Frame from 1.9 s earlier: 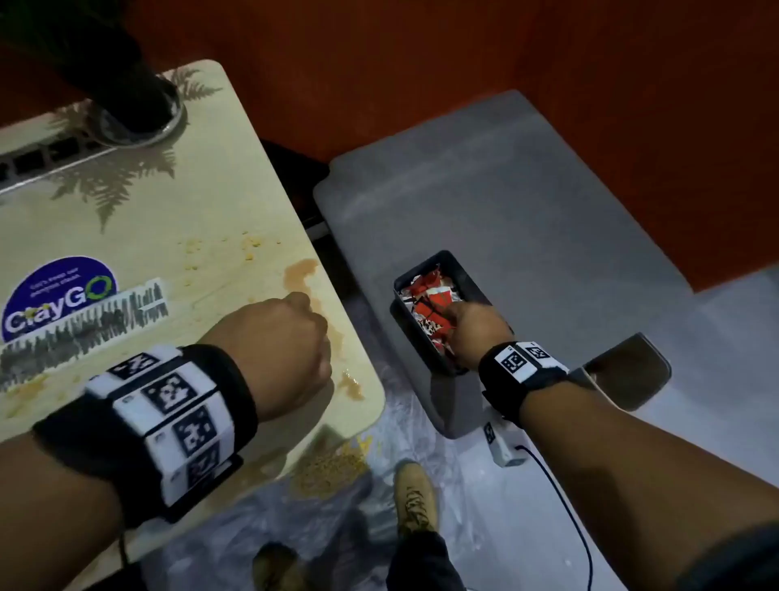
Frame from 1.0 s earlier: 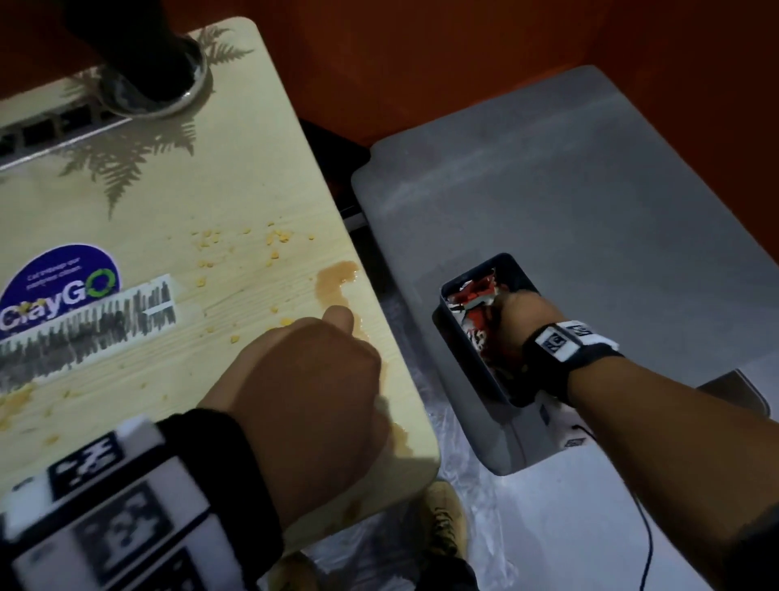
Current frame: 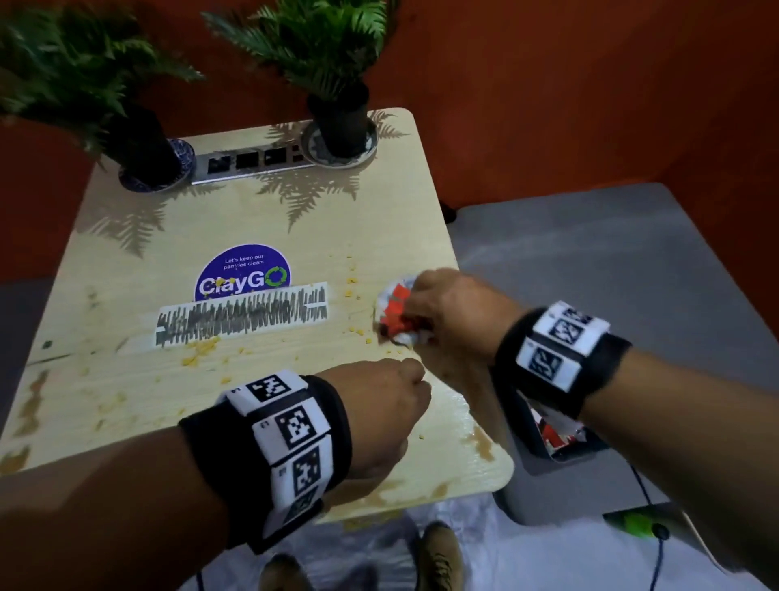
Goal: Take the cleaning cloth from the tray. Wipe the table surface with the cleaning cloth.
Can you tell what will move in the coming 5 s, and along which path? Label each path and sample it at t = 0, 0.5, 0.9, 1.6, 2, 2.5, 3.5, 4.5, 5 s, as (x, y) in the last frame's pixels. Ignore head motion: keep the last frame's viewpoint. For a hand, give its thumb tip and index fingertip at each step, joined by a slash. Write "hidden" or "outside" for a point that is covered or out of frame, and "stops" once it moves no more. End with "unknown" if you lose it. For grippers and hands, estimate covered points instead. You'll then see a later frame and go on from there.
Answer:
red and white patterned cleaning cloth: (399, 313) (369, 250) (344, 392) (294, 380) (307, 235) (236, 385) (201, 401) (78, 262) (97, 370)
left hand: (400, 427)/(412, 406) (351, 309)/(352, 301) (295, 401)/(282, 380) (232, 344)/(236, 343) (239, 348)/(243, 352) (232, 390)/(238, 343) (167, 408)/(194, 404) (30, 280)/(61, 266) (56, 392)/(90, 369)
right hand: (421, 330)/(415, 326) (381, 255)/(370, 254) (368, 379)/(333, 389) (323, 358)/(288, 372) (314, 243)/(309, 239) (236, 377)/(217, 390) (300, 321)/(301, 296) (243, 348)/(225, 318) (223, 368)/(212, 333)

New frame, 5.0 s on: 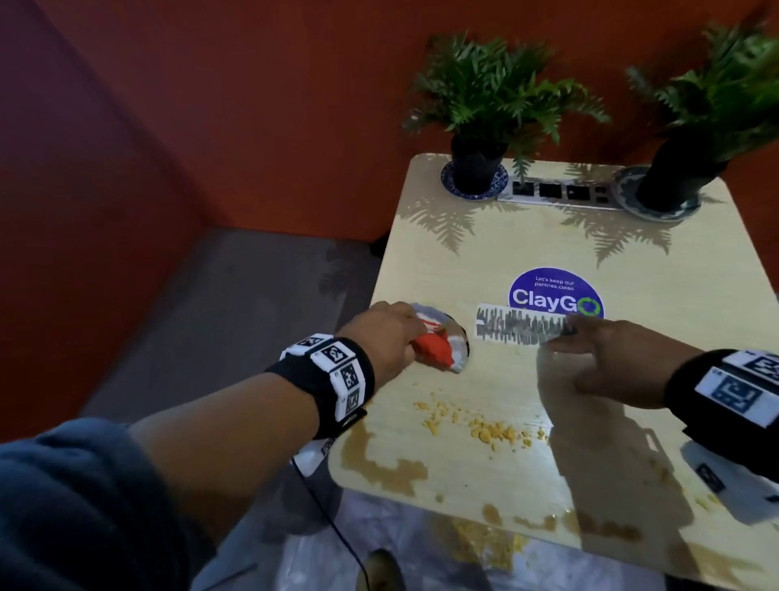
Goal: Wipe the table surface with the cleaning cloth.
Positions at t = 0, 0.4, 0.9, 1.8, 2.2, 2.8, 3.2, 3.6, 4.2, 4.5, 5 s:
red and white patterned cleaning cloth: (437, 341) (412, 318) (387, 403) (426, 408) (447, 457) (460, 455) (499, 448) (514, 443) (539, 392) (580, 553) (616, 398)
left hand: (407, 349)/(421, 337) (379, 327)/(394, 312) (355, 421)/(370, 412) (397, 437)/(409, 401) (412, 477)/(434, 447) (426, 472)/(451, 436) (460, 466)/(482, 437) (480, 451)/(499, 429) (509, 399)/(524, 385) (544, 566)/(565, 537) (616, 417)/(599, 380)
right hand: (573, 381)/(545, 343) (460, 339)/(434, 316) (483, 335)/(434, 324) (464, 370)/(427, 355) (493, 423)/(432, 410) (561, 387)/(486, 369) (565, 392)/(501, 371) (595, 392)/(524, 369) (580, 398)/(543, 377) (610, 418)/(570, 402) (624, 416)/(605, 402)

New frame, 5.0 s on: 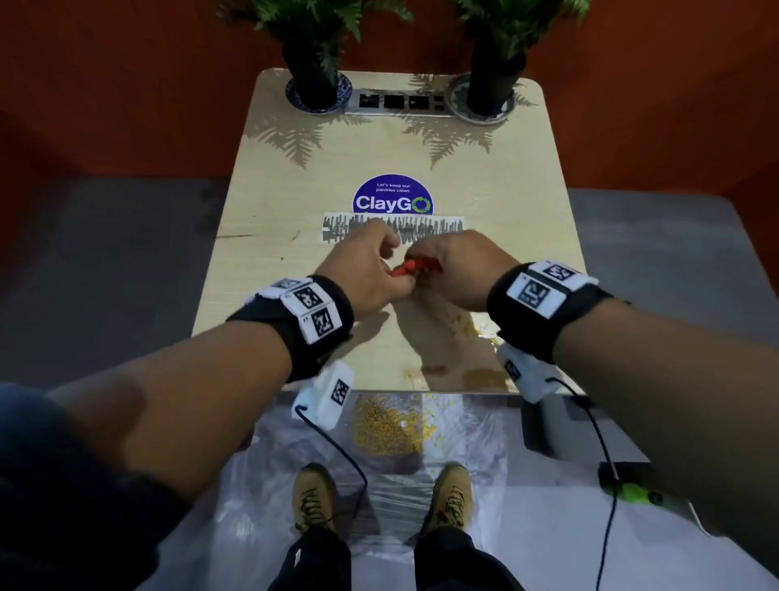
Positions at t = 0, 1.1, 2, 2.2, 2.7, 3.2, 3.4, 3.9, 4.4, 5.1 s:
red and white patterned cleaning cloth: (415, 267) (445, 319) (502, 368) (511, 409) (549, 298) (588, 327) (576, 270) (598, 353) (528, 397) (347, 400)
left hand: (412, 280)/(399, 254) (393, 379)/(416, 344) (441, 362)/(460, 342) (459, 363)/(479, 346) (486, 359)/(513, 343) (477, 363)/(502, 366) (476, 368)/(500, 370) (466, 364)/(493, 368) (413, 374)/(443, 375) (292, 394)/(338, 385)
right hand: (422, 281)/(412, 273) (452, 343)/(438, 328) (519, 396)/(499, 389) (542, 425)/(510, 434) (568, 313)/(543, 310) (599, 343)/(582, 334) (595, 277)/(573, 269) (615, 388)/(582, 358) (522, 421)/(529, 377) (362, 415)/(347, 399)

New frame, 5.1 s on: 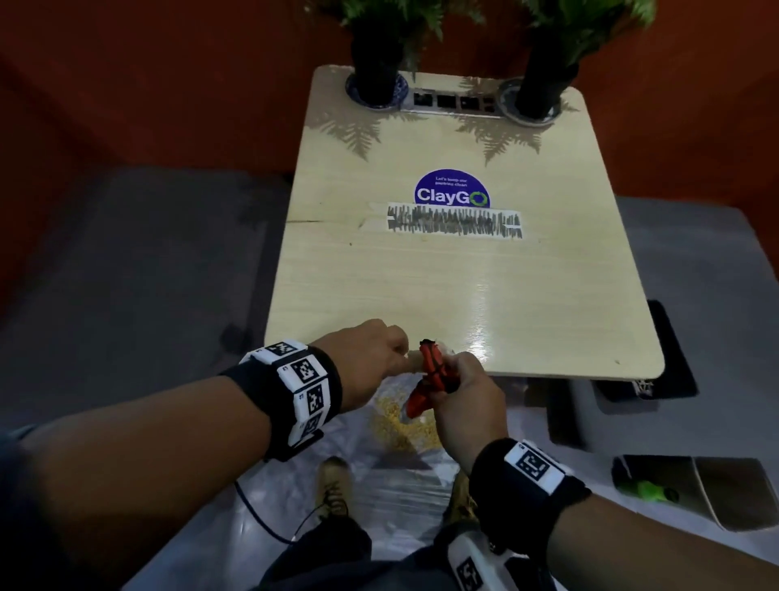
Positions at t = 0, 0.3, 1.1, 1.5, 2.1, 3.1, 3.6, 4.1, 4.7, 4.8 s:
red and white patterned cleaning cloth: (430, 377) (369, 378) (279, 264) (284, 231) (269, 345) (334, 356) (449, 346) (450, 353) (584, 365) (618, 368)
left hand: (373, 370)/(414, 364) (335, 379)/(351, 382) (283, 275)/(267, 268) (283, 247)/(300, 232) (276, 368)/(273, 333) (347, 371)/(347, 358) (451, 377)/(451, 360) (431, 398)/(444, 381) (482, 382)/(477, 369) (480, 382)/(480, 369)
right hand: (442, 391)/(433, 375) (381, 391)/(370, 377) (378, 345)/(375, 323) (379, 346)/(367, 313) (391, 342)/(373, 313) (424, 345)/(388, 324) (476, 341)/(451, 342) (477, 405)/(466, 360) (589, 384)/(593, 384) (629, 398)/(628, 388)

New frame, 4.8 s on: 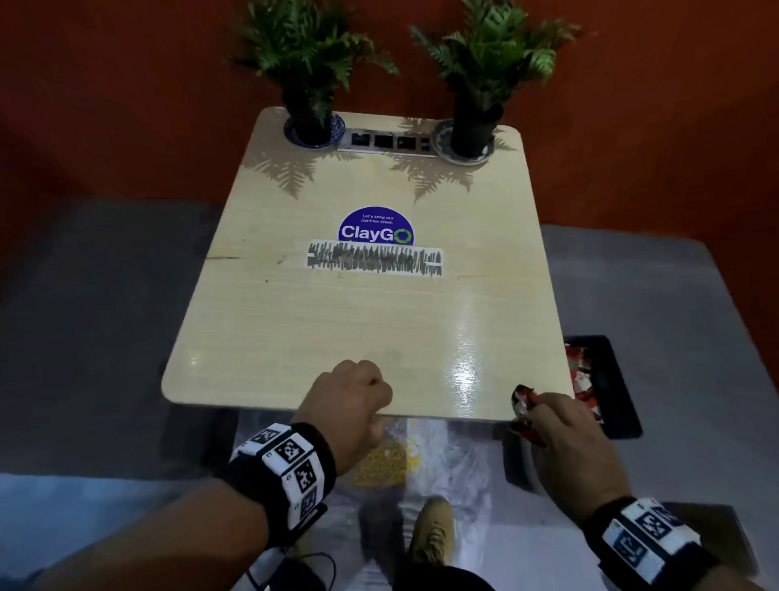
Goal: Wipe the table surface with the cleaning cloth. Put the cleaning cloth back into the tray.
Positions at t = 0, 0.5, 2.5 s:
red and white patterned cleaning cloth: (526, 412) (561, 447) (571, 368)
left hand: (373, 427)/(378, 413) (389, 418)/(393, 409) (553, 397)/(565, 366)
right hand: (535, 444)/(532, 433) (561, 445)/(549, 417) (582, 361)/(586, 372)

